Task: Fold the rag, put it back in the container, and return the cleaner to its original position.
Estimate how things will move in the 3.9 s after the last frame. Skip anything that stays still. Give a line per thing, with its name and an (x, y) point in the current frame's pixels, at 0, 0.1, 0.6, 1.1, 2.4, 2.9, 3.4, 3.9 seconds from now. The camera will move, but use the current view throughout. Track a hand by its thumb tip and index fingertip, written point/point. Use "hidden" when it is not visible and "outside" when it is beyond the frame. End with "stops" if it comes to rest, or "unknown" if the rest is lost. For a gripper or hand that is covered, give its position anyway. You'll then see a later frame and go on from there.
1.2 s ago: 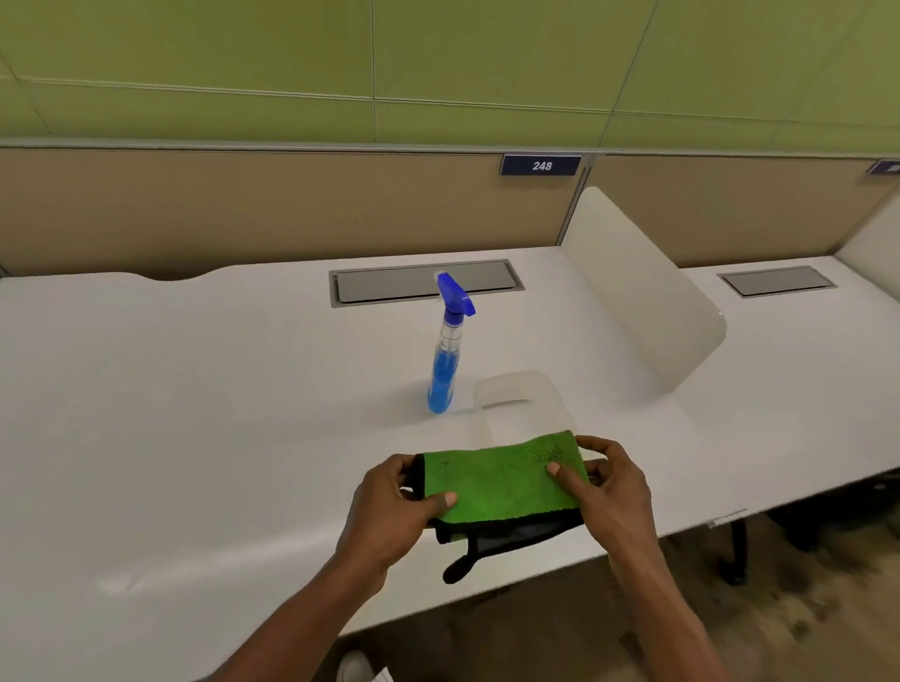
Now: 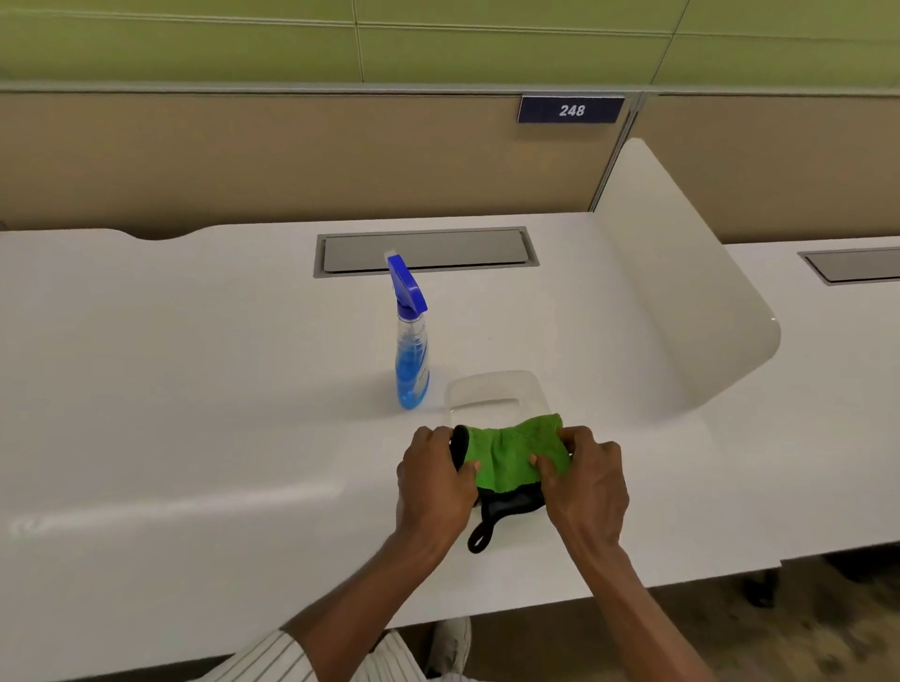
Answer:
blue spray cleaner bottle: (411, 339) (411, 339) (411, 339) (411, 339) (411, 334) (493, 309) (507, 371) (505, 377)
left hand: (471, 455)/(455, 441) (472, 454)/(456, 441) (480, 457)/(460, 442) (467, 451)/(446, 441) (469, 464)/(452, 491) stops
right hand: (536, 459)/(560, 440) (534, 461)/(557, 446) (544, 459)/(557, 466) (556, 480)/(558, 480) (397, 338)/(412, 306) (472, 309)/(509, 280) (489, 368)/(526, 349) (487, 376)/(525, 358)

